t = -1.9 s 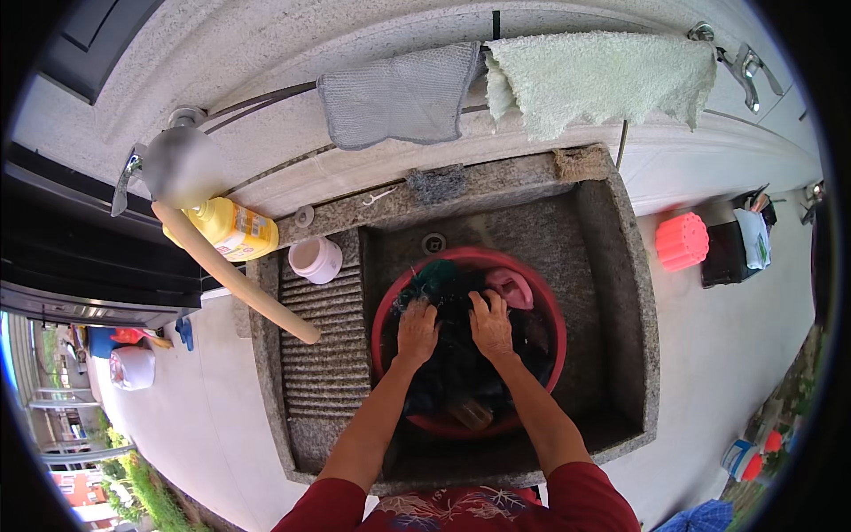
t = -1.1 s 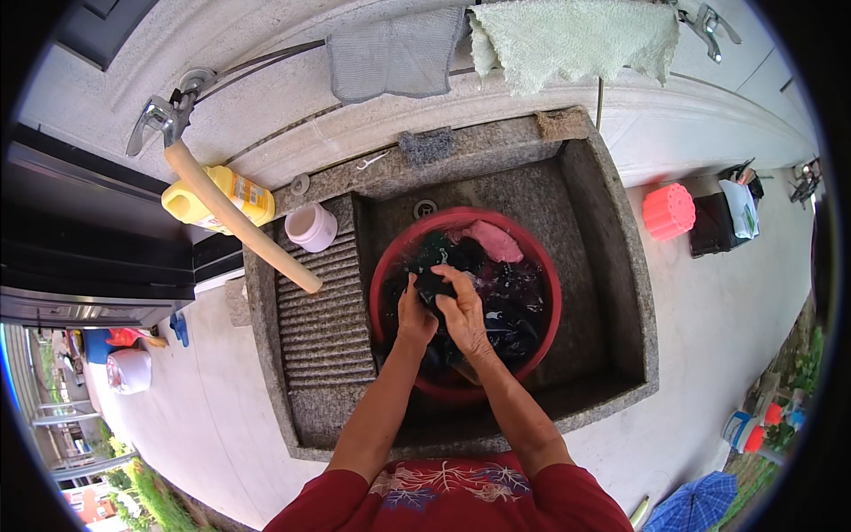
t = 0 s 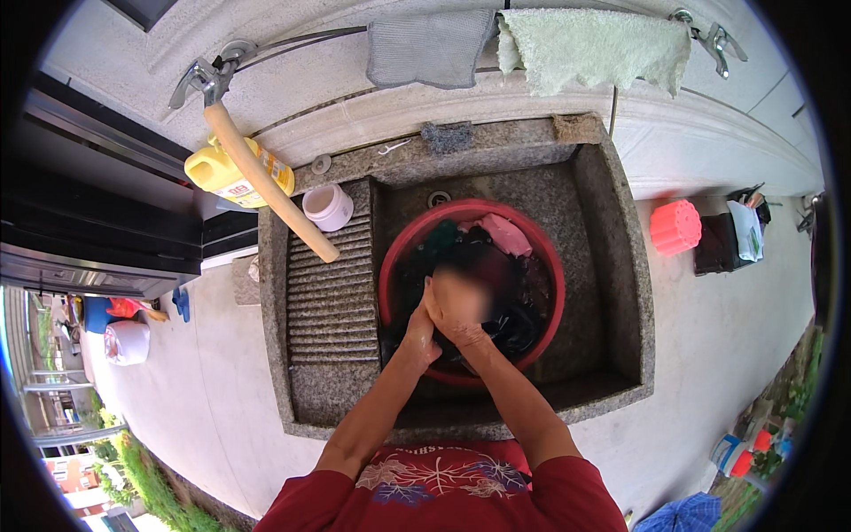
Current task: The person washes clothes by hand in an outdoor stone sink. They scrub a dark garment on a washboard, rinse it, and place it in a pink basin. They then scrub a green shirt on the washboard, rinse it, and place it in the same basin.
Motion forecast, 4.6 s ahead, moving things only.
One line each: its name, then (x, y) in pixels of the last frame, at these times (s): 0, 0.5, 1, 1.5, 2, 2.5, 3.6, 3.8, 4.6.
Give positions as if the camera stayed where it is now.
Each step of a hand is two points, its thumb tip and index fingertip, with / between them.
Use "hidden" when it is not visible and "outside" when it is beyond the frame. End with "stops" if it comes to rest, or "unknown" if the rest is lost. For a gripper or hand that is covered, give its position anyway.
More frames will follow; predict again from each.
black garment: (452, 326) (455, 319) (415, 304) (426, 319) (458, 301) (463, 312) (424, 314) (447, 302) (456, 299)
left hand: (429, 286)/(448, 287) (439, 301)/(433, 280) (411, 279)/(433, 284) (403, 308)/(428, 305) (420, 305)/(407, 275) (449, 286)/(448, 272) (411, 292)/(425, 282) (421, 285)/(435, 277) (442, 300)/(434, 280)
right hand: (428, 280)/(442, 292) (476, 281)/(471, 265) (409, 302)/(412, 288) (415, 289)/(430, 304) (517, 260)/(534, 247) (495, 299)/(497, 281) (387, 311)/(400, 324) (414, 283)/(424, 300) (474, 287)/(481, 267)

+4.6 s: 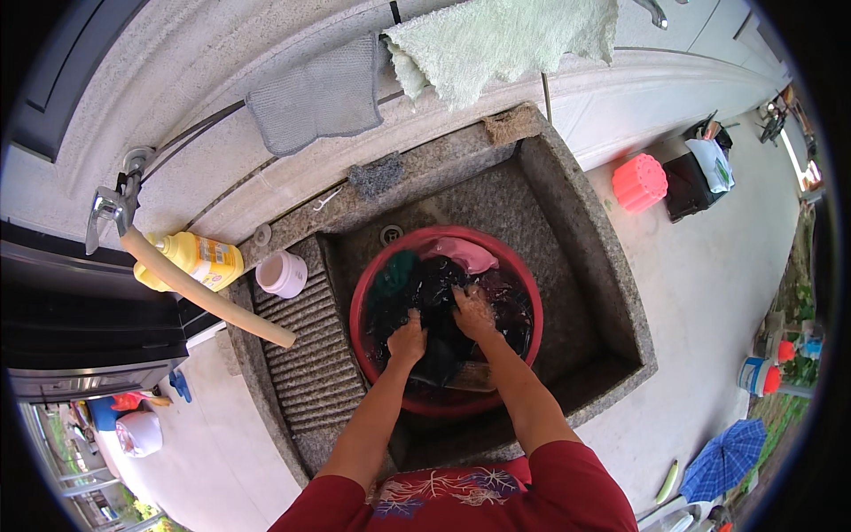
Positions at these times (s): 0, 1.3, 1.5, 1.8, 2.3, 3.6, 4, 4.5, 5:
black garment: (439, 326) (448, 344) (447, 323) (441, 335) (408, 321) (453, 322) (440, 338) (446, 323) (430, 335)
left hand: (425, 330)/(412, 312) (415, 328)/(422, 319) (410, 325)/(394, 304) (418, 338)/(418, 312) (385, 304)/(407, 302) (438, 355)/(430, 330) (417, 314)/(392, 297) (386, 310)/(391, 308) (399, 320)/(421, 313)
right hand: (453, 310)/(455, 287) (469, 281)/(477, 290) (485, 288)/(496, 272) (462, 313)/(461, 289) (404, 343)/(404, 330) (507, 282)/(505, 267) (455, 307)/(454, 288) (475, 295)/(476, 291) (408, 284)/(424, 286)

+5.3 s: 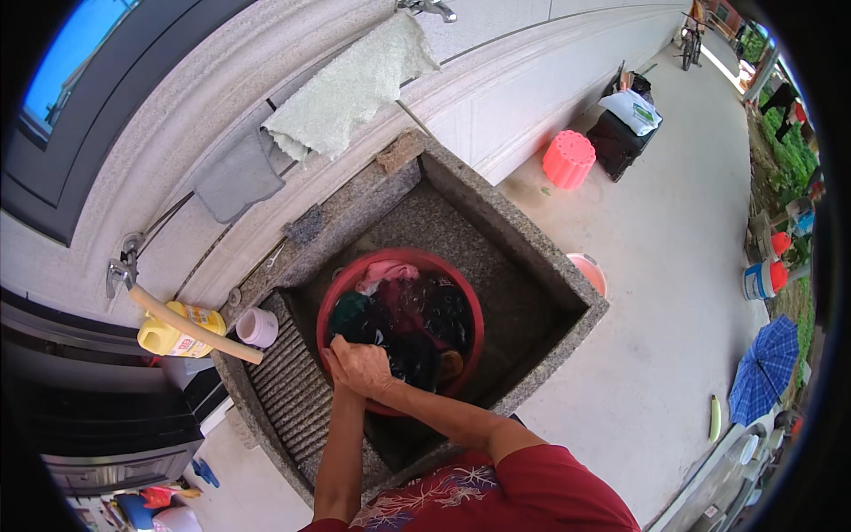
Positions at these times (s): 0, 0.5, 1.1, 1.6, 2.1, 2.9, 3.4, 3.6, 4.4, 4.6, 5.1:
black garment: (396, 356) (404, 341) (395, 331) (397, 353) (399, 328) (409, 355) (413, 359) (416, 371) (378, 342) (402, 329) (417, 330)
left hand: (333, 351)/(349, 340) (390, 353)/(376, 336) (352, 336)/(354, 331) (349, 327)/(371, 328) (348, 336)/(335, 326) (397, 379)/(377, 363) (385, 382)/(386, 371) (379, 379)/(383, 370) (325, 365)/(328, 345) (375, 351)/(372, 326) (410, 346)/(403, 326)
right hand: (332, 349)/(347, 349) (414, 309)/(415, 290) (425, 289)/(424, 278) (333, 344)/(351, 347) (450, 291)/(454, 284) (386, 324)/(380, 304) (433, 335)/(424, 337) (435, 346)/(424, 344) (445, 307)/(434, 293) (432, 319)/(425, 306) (427, 330)/(421, 315)

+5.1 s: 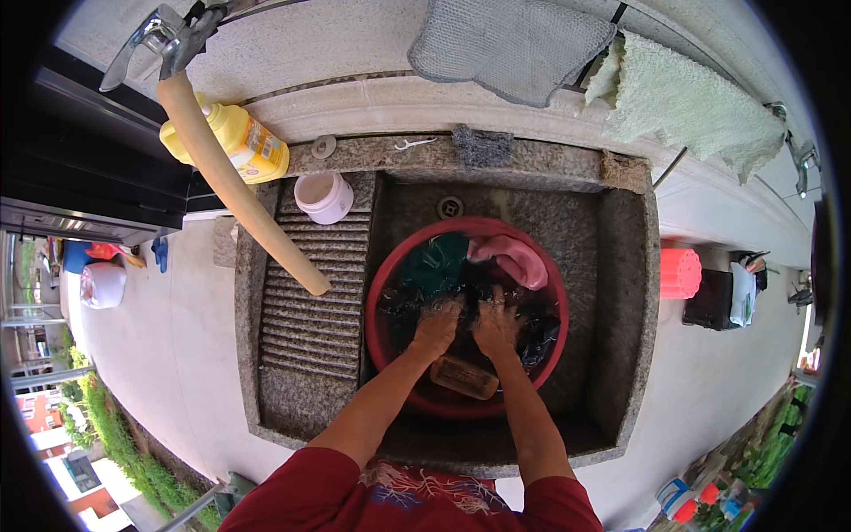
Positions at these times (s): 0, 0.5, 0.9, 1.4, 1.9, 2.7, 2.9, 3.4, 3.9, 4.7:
black garment: (468, 313) (475, 318) (524, 391) (470, 373) (422, 430) (510, 346) (508, 346) (504, 362) (496, 377) (491, 374)
left hand: (449, 321)/(458, 296) (440, 312)/(449, 296) (467, 380)/(493, 352) (457, 376)/(461, 355) (429, 331)/(477, 345) (467, 369)/(522, 378) (465, 389)/(521, 374) (499, 428)/(476, 344) (483, 415)/(488, 342) (467, 403)/(483, 359)
right hand: (478, 322)/(484, 304) (505, 329)/(509, 314) (537, 423)/(570, 400) (465, 377)/(473, 359) (400, 488)/(384, 494) (563, 304)/(554, 295) (544, 323)/(535, 313) (538, 316)/(546, 302) (496, 348)/(496, 322) (486, 346)/(486, 333)

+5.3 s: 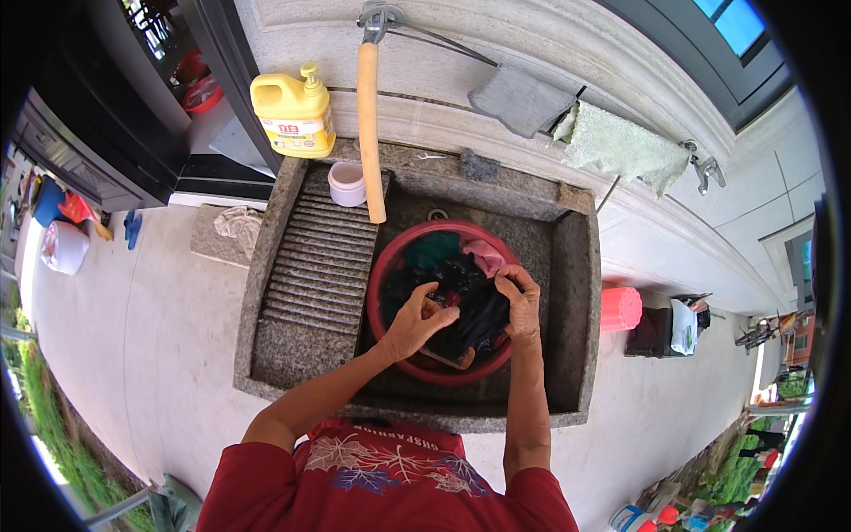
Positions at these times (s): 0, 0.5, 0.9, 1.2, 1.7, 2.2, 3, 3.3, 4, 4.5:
black garment: (476, 319) (475, 330) (464, 319) (469, 315) (477, 328) (478, 320) (494, 317) (528, 362) (459, 334) (467, 319)
left hand: (446, 308)/(436, 282) (451, 350)/(480, 340) (468, 354)/(449, 297) (463, 352)/(452, 294) (454, 310)/(486, 316) (489, 357)/(458, 291) (495, 363)/(488, 289) (512, 409)/(503, 321) (469, 359)/(443, 326) (443, 287)/(476, 298)
right hand: (495, 279)/(497, 274) (504, 286)/(505, 278) (470, 288)/(473, 282) (470, 289)/(474, 276) (525, 295)/(522, 281) (481, 293)/(481, 286) (513, 303)/(511, 290) (579, 363)/(567, 336) (450, 310)/(454, 304) (468, 342)/(475, 343)

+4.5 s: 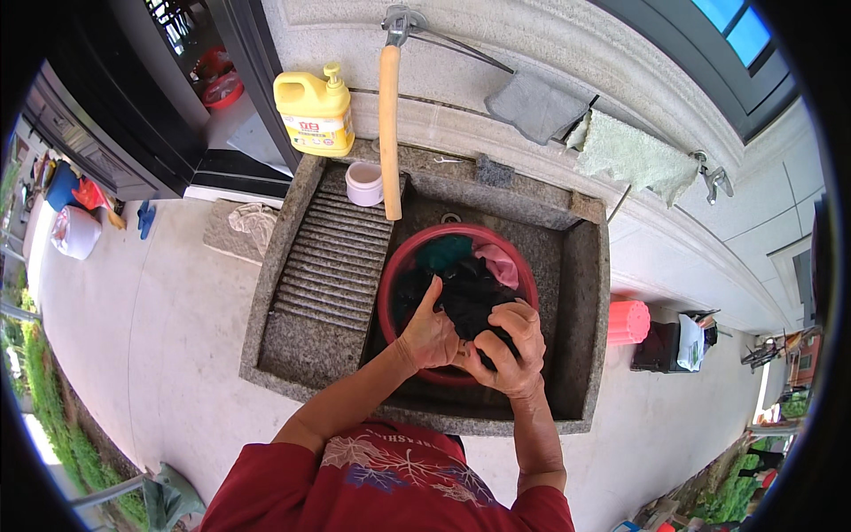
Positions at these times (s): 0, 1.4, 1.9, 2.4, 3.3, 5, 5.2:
black garment: (476, 317) (479, 299) (467, 291) (480, 312) (454, 312) (462, 308) (441, 349)
left hand: (454, 286)/(486, 298) (471, 378)/(479, 376) (456, 293)/(459, 270) (475, 330)/(469, 285) (446, 384)/(454, 389) (397, 251)/(441, 259) (394, 285)/(419, 277)
right hand: (477, 338)/(484, 339) (471, 289)/(465, 284) (492, 275)/(488, 271) (527, 300)/(521, 296) (446, 303)/(442, 294) (476, 371)/(517, 312) (488, 376)/(528, 331)

